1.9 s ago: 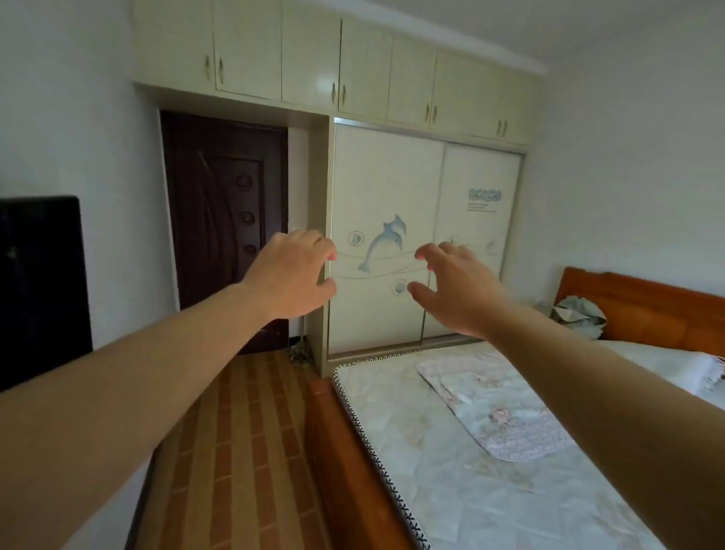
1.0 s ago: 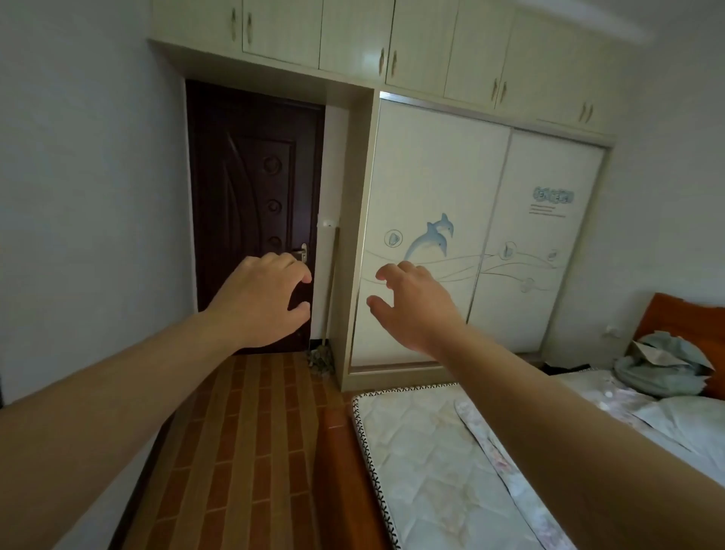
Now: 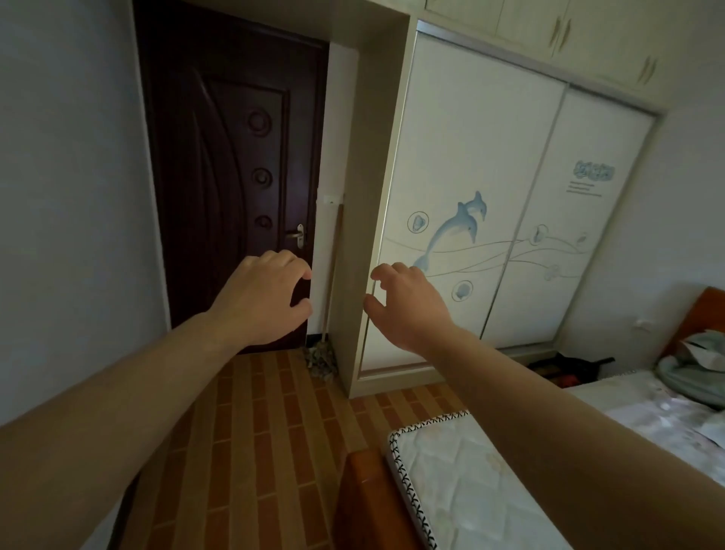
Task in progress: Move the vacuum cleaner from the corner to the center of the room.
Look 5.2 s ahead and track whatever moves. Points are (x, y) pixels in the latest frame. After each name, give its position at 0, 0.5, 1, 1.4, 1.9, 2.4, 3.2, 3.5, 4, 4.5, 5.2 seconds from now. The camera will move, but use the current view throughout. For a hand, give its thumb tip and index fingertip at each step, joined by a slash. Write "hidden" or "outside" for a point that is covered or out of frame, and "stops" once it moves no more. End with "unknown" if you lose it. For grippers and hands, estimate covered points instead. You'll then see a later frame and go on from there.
left hand: (312, 296)/(311, 271) (327, 252)/(327, 235) (327, 243)/(329, 232) (346, 232)/(352, 224) (386, 238)/(393, 230) (405, 240)/(412, 235) (455, 251)/(464, 247) (479, 255)/(488, 252) (505, 265)/(512, 263) (529, 270)/(535, 268) (563, 283)/(566, 282)
right hand: (369, 291)/(375, 284) (370, 247)/(374, 241) (350, 243)/(359, 238) (369, 241)/(380, 239) (402, 242)/(412, 241) (421, 244)/(430, 244) (466, 254)/(477, 256) (492, 261)/(502, 261) (518, 267)/(526, 268) (545, 272)/(551, 275) (579, 285)/(584, 289)

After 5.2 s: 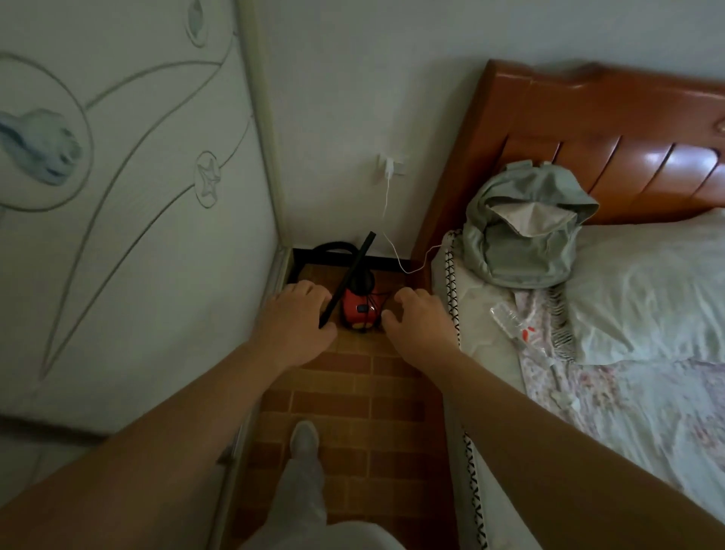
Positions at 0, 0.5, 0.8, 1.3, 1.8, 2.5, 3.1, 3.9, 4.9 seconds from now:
black power cord with plug: hidden (374, 314) (374, 314) (374, 314) (374, 314) (374, 314) (374, 309) (363, 285) (361, 293)
left hand: (333, 321)/(330, 296) (336, 248)/(334, 234) (343, 232)/(339, 223) (344, 243)/(341, 236) (341, 276)/(338, 271) (343, 287)/(344, 282) (344, 286)/(343, 286) (341, 278)/(340, 279) (334, 273)/(334, 277)
right hand: (387, 307)/(396, 298) (383, 237)/(392, 240) (389, 223)/(394, 227) (380, 238)/(388, 241) (368, 285)/(378, 281) (363, 298)/(373, 293) (371, 299)/(369, 297) (346, 278)/(363, 276) (353, 280)/(354, 282)

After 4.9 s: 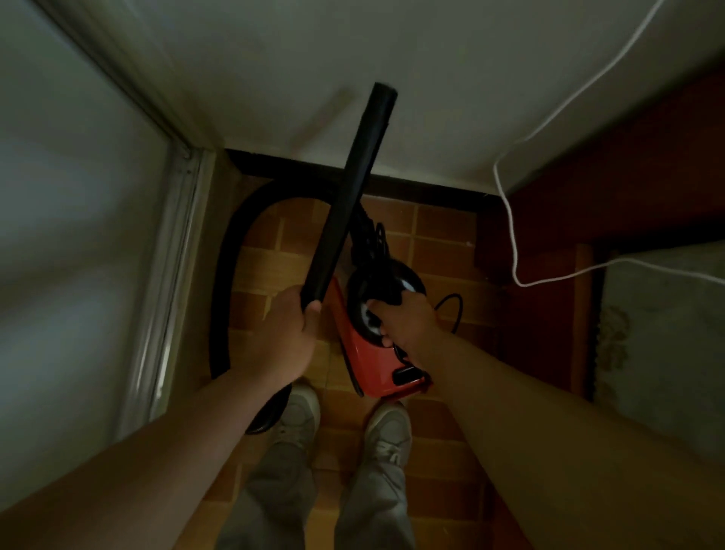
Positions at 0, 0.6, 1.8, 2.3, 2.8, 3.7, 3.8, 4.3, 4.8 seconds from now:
red and black vacuum cleaner with hose: (381, 331) outside hidden hidden hidden hidden hidden hidden hidden
black power cord with plug: (387, 284) (495, 443) hidden hidden hidden hidden hidden hidden hidden
right hand: (372, 305)/(374, 315) outside unknown

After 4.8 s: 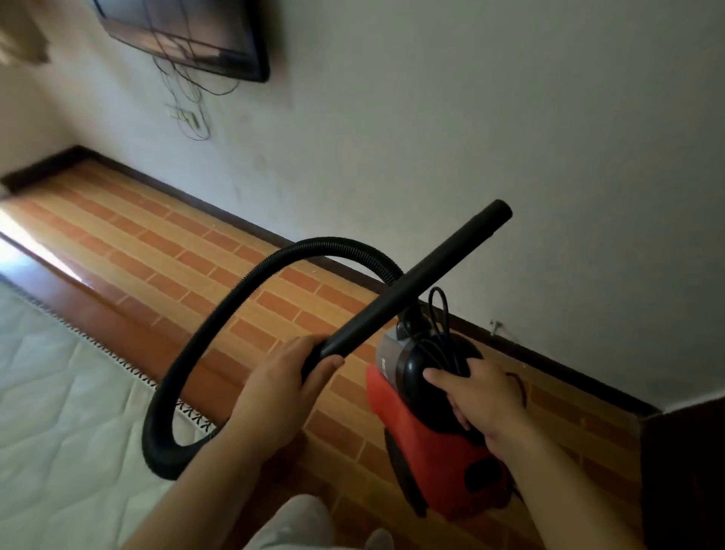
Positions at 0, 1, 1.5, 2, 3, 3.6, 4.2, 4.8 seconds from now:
red and black vacuum cleaner with hose: (439, 420) (301, 209) (245, 163) (146, 149) (146, 131) (153, 147) (169, 175) (147, 184)
black power cord with plug: (446, 346) (298, 180) (240, 154) (149, 139) (154, 132) (185, 149) (203, 187) (171, 207)
left hand: (340, 359)/(337, 341) (245, 197)/(239, 196) (194, 142)/(194, 153) (89, 126)/(93, 137) (99, 116)/(102, 115) (125, 126)/(135, 126) (159, 138)/(165, 143) (152, 152)/(159, 155)
right hand: (429, 372)/(437, 385) (294, 196)/(300, 197) (234, 163)/(239, 168) (143, 147)/(153, 150) (144, 133)/(156, 140) (172, 153)/(172, 156) (195, 185)/(190, 187) (169, 199)/(172, 208)

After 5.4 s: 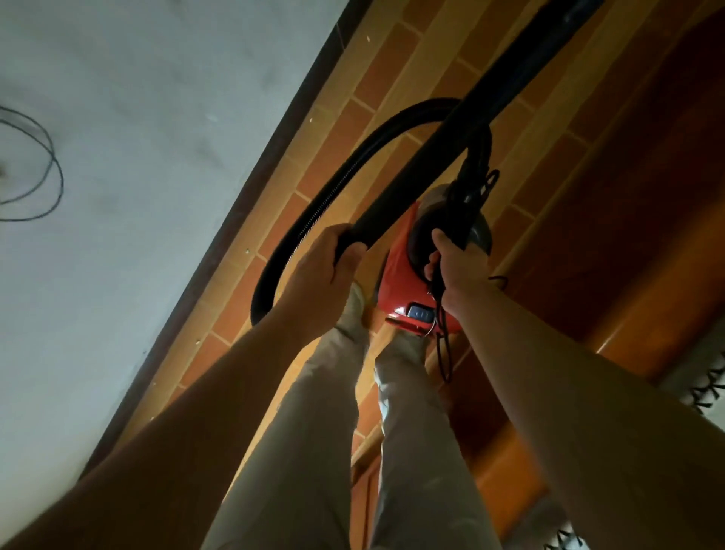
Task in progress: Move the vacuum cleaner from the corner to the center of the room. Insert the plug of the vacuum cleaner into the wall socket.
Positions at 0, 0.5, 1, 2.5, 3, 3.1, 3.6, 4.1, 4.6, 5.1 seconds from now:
red and black vacuum cleaner with hose: (431, 263) (409, 267) (402, 265) (412, 263) stops
black power cord with plug: (447, 266) (419, 264) (406, 266) (425, 260) (425, 258) (425, 257) (424, 261) (427, 261) (428, 264) (441, 274)
left hand: (358, 243)/(359, 235) (359, 259)/(360, 250) (365, 252)/(366, 246) (404, 219)/(399, 207) (400, 220)/(399, 201) (399, 220)/(399, 201) (408, 219)/(410, 208) (420, 251)/(424, 248) (425, 260)/(427, 254) (420, 272)/(423, 268)
right hand: (434, 235)/(434, 244) (405, 249)/(408, 251) (398, 256)/(403, 257) (417, 244)/(422, 243) (417, 243)/(423, 242) (419, 243)/(425, 245) (451, 217)/(451, 226) (414, 282)/(419, 284) (414, 279)/(416, 286) (421, 299)/(420, 300)

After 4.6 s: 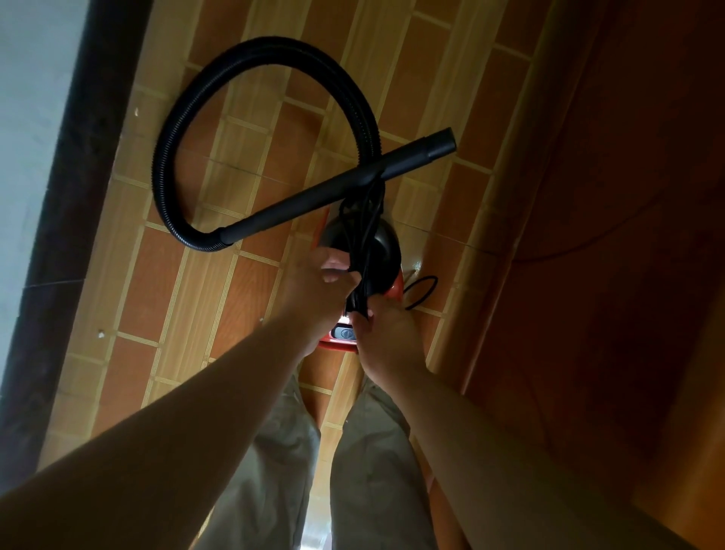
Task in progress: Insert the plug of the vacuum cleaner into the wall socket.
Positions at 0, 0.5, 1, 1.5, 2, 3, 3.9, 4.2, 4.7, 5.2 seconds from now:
black power cord with plug: (362, 278) (389, 290) (413, 310) (428, 327) (409, 351) (473, 370) (525, 427) (434, 365) (416, 333) (420, 328)
left hand: (356, 272)/(357, 261) (353, 297)/(357, 288) (367, 312)/(373, 318) (376, 291)/(384, 292) (362, 308)/(373, 313) (417, 319)/(424, 327) (445, 310)/(364, 327) (394, 260)/(336, 289) (386, 242)/(328, 308) (361, 253)/(375, 252)
right hand: (349, 309)/(358, 317) (370, 342)/(370, 340) (406, 364)/(403, 366) (420, 365)/(420, 363) (423, 376)/(415, 368) (474, 391)/(457, 371) (631, 282)/(592, 269) (499, 323)/(492, 276) (353, 351)/(359, 340) (390, 326)/(375, 348)

